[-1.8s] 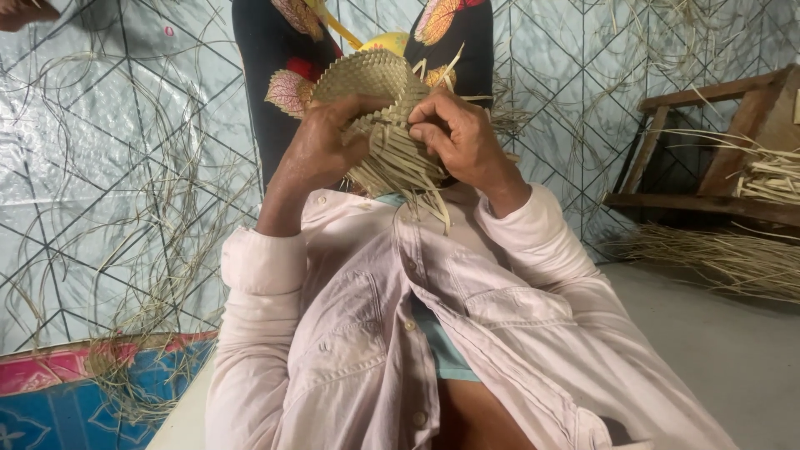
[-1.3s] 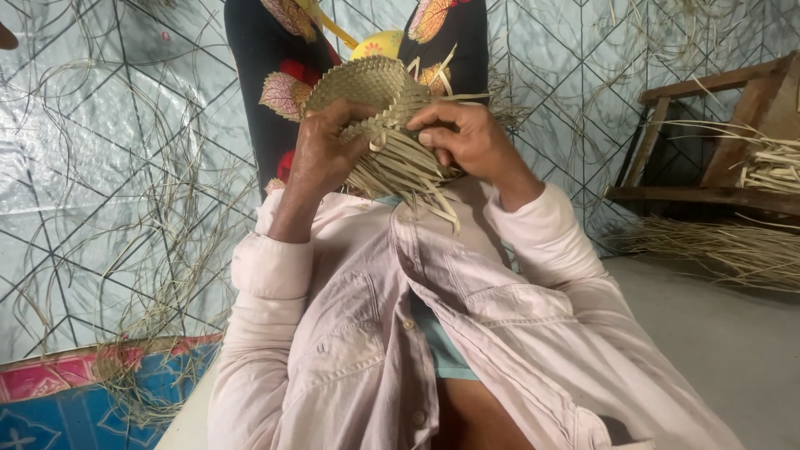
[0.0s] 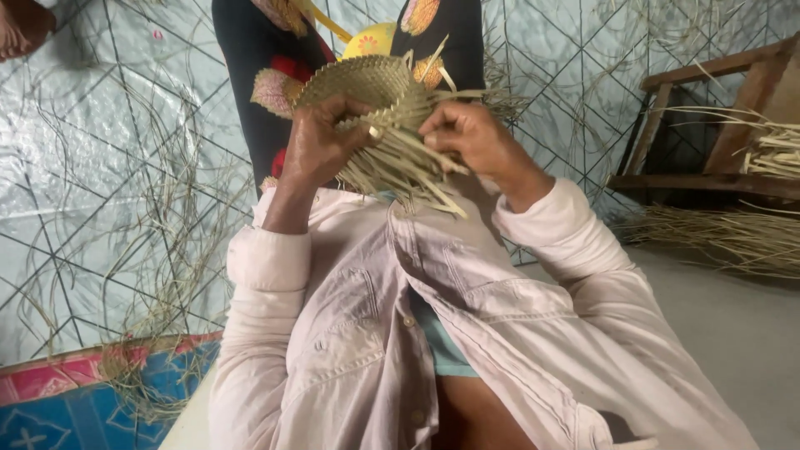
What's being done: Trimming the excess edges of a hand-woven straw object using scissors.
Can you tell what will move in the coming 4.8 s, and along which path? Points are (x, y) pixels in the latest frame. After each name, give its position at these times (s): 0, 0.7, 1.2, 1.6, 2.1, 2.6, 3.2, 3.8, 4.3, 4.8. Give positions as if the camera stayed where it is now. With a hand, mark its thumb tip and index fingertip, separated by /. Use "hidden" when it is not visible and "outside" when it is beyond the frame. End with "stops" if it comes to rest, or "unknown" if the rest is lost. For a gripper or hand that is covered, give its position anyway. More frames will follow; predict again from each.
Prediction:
left hand: (380, 130)/(377, 112) (387, 109)/(372, 116) (350, 92)/(324, 118) (360, 112)/(345, 120) (363, 126)/(344, 113) (365, 122)/(342, 108) (346, 143)/(352, 104) (352, 107)/(354, 104) (354, 117)/(351, 105) (351, 126)/(355, 105)
right hand: (429, 142)/(426, 132) (428, 122)/(432, 128) (448, 127)/(448, 130) (446, 129)/(446, 130) (440, 128)/(439, 126) (436, 130)/(436, 130) (432, 130)/(435, 128) (444, 128)/(446, 125) stops

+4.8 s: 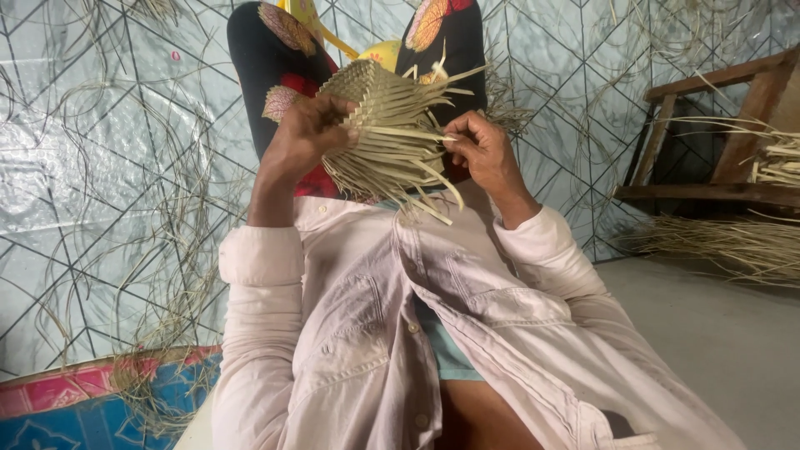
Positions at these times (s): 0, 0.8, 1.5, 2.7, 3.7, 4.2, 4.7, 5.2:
left hand: (356, 140)/(360, 120) (347, 118)/(352, 108) (376, 102)/(359, 106) (368, 102)/(361, 118) (355, 138)/(356, 118) (363, 131)/(361, 113) (358, 145)/(352, 112) (361, 141)/(351, 109)
right hand: (444, 137)/(446, 136) (447, 120)/(444, 117) (440, 153)/(423, 146) (402, 120)/(400, 112) (411, 106)/(408, 97) (388, 115)/(396, 112) (414, 107)/(390, 91) (395, 116)/(383, 110)

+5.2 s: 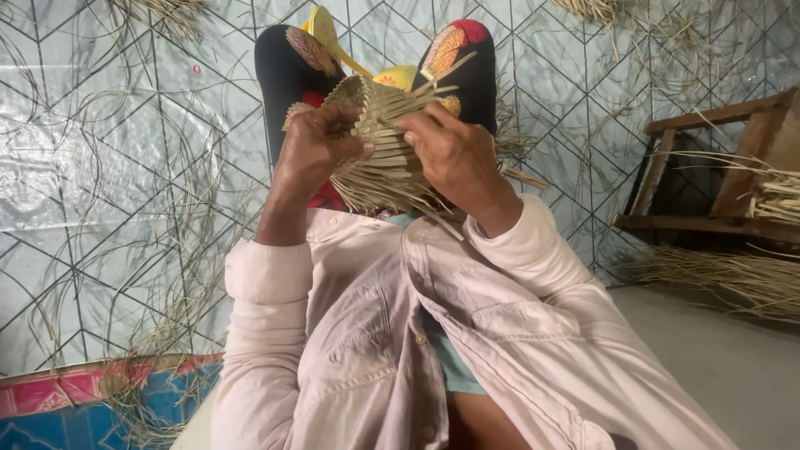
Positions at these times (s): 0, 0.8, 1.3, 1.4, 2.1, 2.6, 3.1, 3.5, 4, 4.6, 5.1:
woven straw basket: (376, 138) (376, 135) (382, 94) (377, 96) (381, 59) outside (373, 26) outside outside outside outside
left hand: (375, 154)/(367, 123) (329, 129)/(341, 106) (324, 144)/(296, 9) (346, 164)/(319, 31) (416, 117)/(350, 52) (368, 33)/(354, 36) (401, 128)/(393, 125) outside outside (347, 17)/outside (359, 13)/outside
right hand: (409, 131)/(399, 126) (415, 117)/(416, 102) (427, 131)/(429, 137) (428, 145)/(429, 144) (419, 85)/(423, 70) (426, 18)/(431, 24) (416, 55)/(428, 51) (432, 27)/(433, 39) outside outside (393, 1)/(400, 1)

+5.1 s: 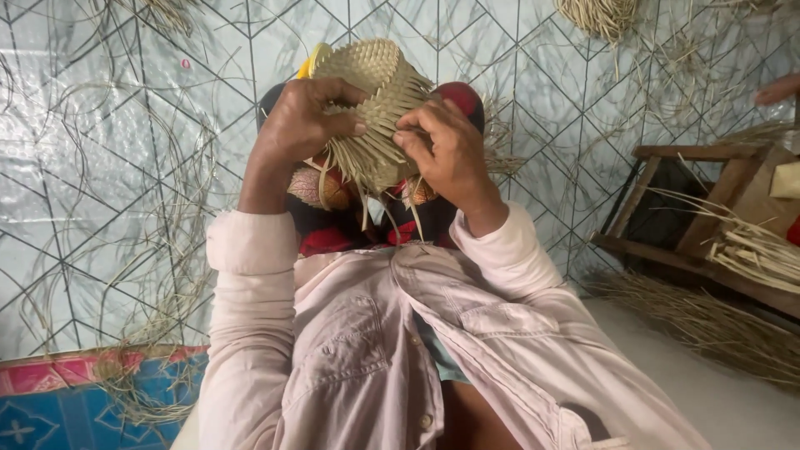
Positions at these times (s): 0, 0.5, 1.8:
woven straw basket: (370, 110) (353, 109) (393, 148)
left hand: (364, 127)/(363, 103) (351, 132)/(358, 108) (397, 173)/(374, 177)
right hand: (398, 131)/(405, 131) (382, 139)/(396, 145) (547, 160)/(515, 148)

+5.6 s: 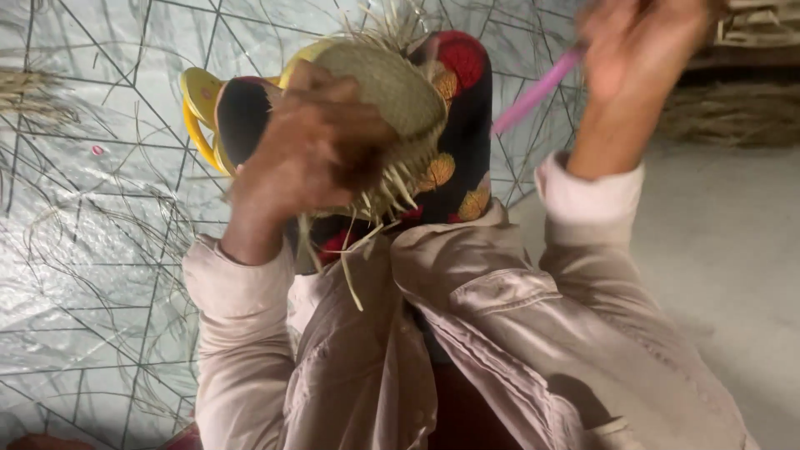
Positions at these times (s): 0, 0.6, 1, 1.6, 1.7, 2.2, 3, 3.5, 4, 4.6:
woven straw basket: (371, 119) (395, 187) (398, 201) (389, 176) (388, 177) (394, 183) (392, 184) (393, 196) (385, 192) (386, 200)
knife with purple handle: (544, 87) (473, 207) (449, 214) (447, 210) (445, 211) (481, 228) (453, 245) (450, 236) (443, 211) (447, 221)
left hand: (375, 129)/(365, 172) (425, 239)/(425, 219) (426, 255)/(415, 234) (405, 236)/(385, 235) (406, 238)/(387, 236) (405, 244)/(385, 241) (400, 241)/(397, 239) stops
right hand: outside (464, 226)/(448, 223) (424, 260)/(429, 232) (423, 244)/(425, 228) (427, 248)/(427, 220) (481, 250)/(464, 222) (466, 269)/(444, 248) (434, 253)/(441, 231) (424, 237)/(432, 229) (429, 239)/(433, 230)

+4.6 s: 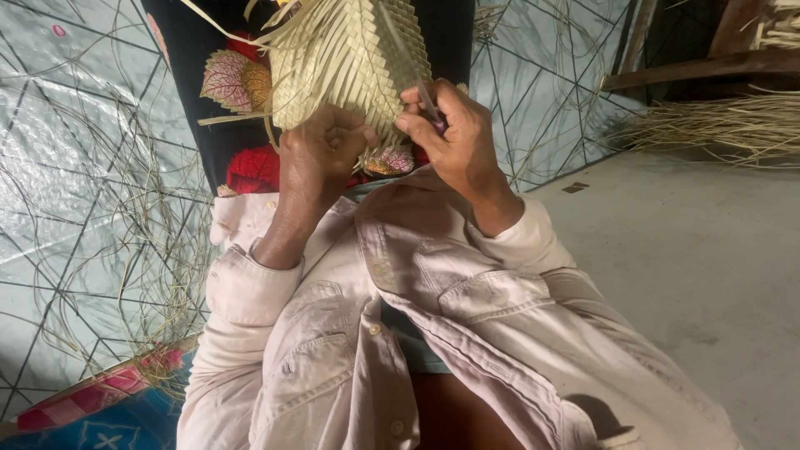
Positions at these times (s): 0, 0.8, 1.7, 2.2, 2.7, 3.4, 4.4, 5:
knife with purple handle: (422, 90) (389, 124) (397, 128) (401, 121) (414, 132) (416, 140) (472, 125) (445, 124)
left hand: (365, 132)/(360, 129) (355, 133)/(349, 131) (346, 131)/(339, 132) (326, 123)/(323, 120) (367, 127)/(352, 132) (355, 138)/(342, 149) (362, 116)/(351, 119) (371, 136)/(363, 129)
right hand: (402, 116)/(406, 103) (388, 117)/(385, 117) (394, 129)/(394, 128) (393, 128)/(397, 127) (407, 134)/(408, 134) (415, 130)/(411, 135) (465, 146)/(445, 96) (456, 144)/(434, 106)

